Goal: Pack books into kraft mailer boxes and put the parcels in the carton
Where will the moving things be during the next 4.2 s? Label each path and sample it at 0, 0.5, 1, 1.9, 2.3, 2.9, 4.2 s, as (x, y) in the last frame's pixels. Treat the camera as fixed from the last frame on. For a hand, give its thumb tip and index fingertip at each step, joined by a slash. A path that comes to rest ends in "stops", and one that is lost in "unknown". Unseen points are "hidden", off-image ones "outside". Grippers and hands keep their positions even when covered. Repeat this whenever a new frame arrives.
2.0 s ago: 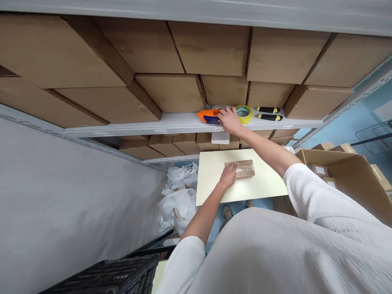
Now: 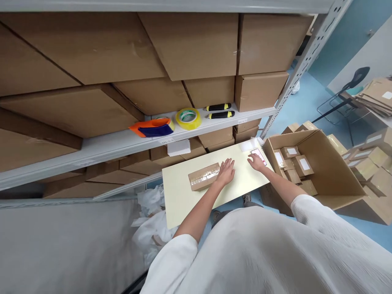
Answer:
left hand: (233, 170)/(235, 161) (239, 163)/(239, 155) (239, 162)/(238, 154) (251, 143)/(248, 139) (249, 144)/(249, 140) (243, 145)/(243, 141) (234, 148)/(232, 145)
right hand: (249, 159)/(248, 156) (245, 147)/(244, 144) (241, 147)/(241, 143) (251, 143)/(250, 144) (251, 143)/(250, 143) (256, 141)/(254, 141) (250, 148)/(247, 143)

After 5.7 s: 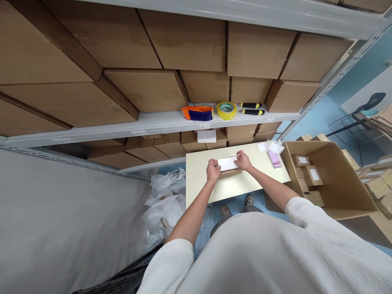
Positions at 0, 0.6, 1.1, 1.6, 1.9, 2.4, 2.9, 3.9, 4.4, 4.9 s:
small taped kraft mailer box: (228, 166) (228, 166) (228, 166) (228, 166) (228, 166) (233, 164) (270, 160) (307, 163) (298, 162) (296, 164)
white shipping label: (227, 164) (227, 164) (227, 165) (227, 165) (227, 165) (233, 163) (271, 159) (306, 162) (298, 161) (295, 163)
left hand: (219, 167)/(216, 161) (218, 168)/(217, 164) (218, 170)/(221, 164) (223, 177)/(224, 162) (221, 178)/(220, 162) (227, 174)/(223, 161) (265, 169)/(265, 156) (309, 163)/(311, 156) (299, 166)/(302, 161) (286, 169)/(288, 163)
right hand: (236, 161)/(237, 155) (236, 162)/(235, 158) (236, 163)/(235, 161) (226, 175)/(228, 161) (230, 172)/(234, 159) (242, 169)/(246, 159) (283, 167)/(287, 160) (322, 176)/(324, 171) (310, 175)/(308, 170) (295, 172)/(292, 167)

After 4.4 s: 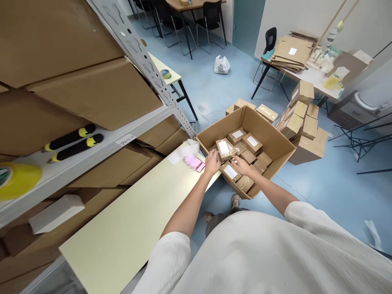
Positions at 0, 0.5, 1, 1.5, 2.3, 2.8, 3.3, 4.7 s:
left hand: (217, 161)/(219, 152) (201, 177)/(202, 167) (144, 248)/(142, 233) outside outside unknown
right hand: (232, 162)/(230, 157) (213, 172)/(210, 167) (158, 228)/(153, 223) outside outside unknown

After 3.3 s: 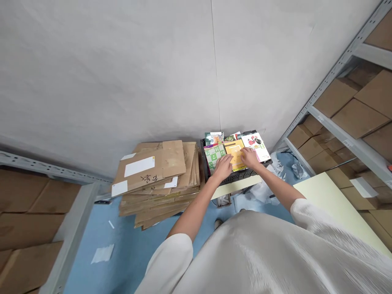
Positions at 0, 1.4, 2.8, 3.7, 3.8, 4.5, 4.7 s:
thin orange book: (236, 154) (245, 170) (338, 195) (343, 182) (340, 182) (342, 183) (340, 180)
left hand: (230, 164)/(235, 157) (239, 157)/(243, 152) (327, 189)/(324, 189) (343, 181)/(338, 182) (341, 180)/(336, 181) (331, 177)/(328, 175) (338, 182)/(332, 183)
right hand: (241, 155)/(239, 151) (249, 161)/(250, 153) (340, 201)/(340, 201) (339, 187)/(338, 184) (341, 190)/(341, 188) (342, 188)/(343, 189) (335, 186)/(335, 184)

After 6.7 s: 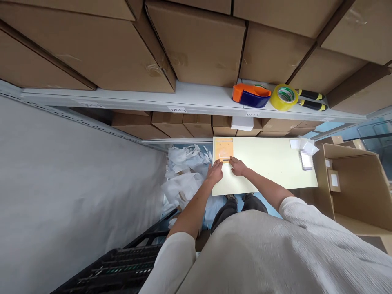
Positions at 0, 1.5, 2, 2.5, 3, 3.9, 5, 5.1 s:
orange and blue tape dispenser: (252, 96) (252, 96) (252, 96) (252, 96) (252, 96) (250, 97) (284, 159) (283, 159)
black and yellow utility knife: (312, 105) (306, 104) (300, 150) (292, 159) hidden hidden (296, 164) (296, 164)
left hand: (220, 171)/(224, 162) (261, 174)/(263, 169) (262, 178)/(264, 173) (264, 181)/(266, 177) (260, 178)/(262, 174) (234, 181)/(236, 177) (250, 188)/(252, 185) (250, 189)/(251, 186)
right hand: (233, 170)/(228, 163) (311, 110)/(310, 106) (299, 155)/(299, 154) (292, 163)/(292, 162) (289, 150)/(287, 148) (264, 106)/(259, 102) (286, 167)/(284, 165) (285, 167)/(283, 166)

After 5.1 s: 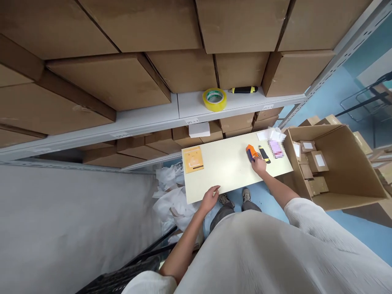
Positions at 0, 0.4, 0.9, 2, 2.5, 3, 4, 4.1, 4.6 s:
white foam wrapping sheet: hidden hidden hidden (173, 207) (173, 207) (174, 209) (157, 217) (154, 215) (139, 208)
left hand: (218, 191)/(221, 187) (219, 191)/(221, 186) (209, 205)/(210, 199) (162, 238)/(158, 230) (174, 224)/(171, 220) (185, 222)/(183, 220) (160, 221)/(154, 223) (152, 222)/(142, 228) (130, 210)/(121, 208)
right hand: (254, 161)/(254, 160) (254, 161)/(253, 156) (233, 163)/(231, 161) (176, 198)/(174, 200) (176, 203)/(174, 206) (191, 210)/(189, 214) (148, 210)/(146, 210) (141, 209)/(139, 208) (145, 188)/(144, 183)

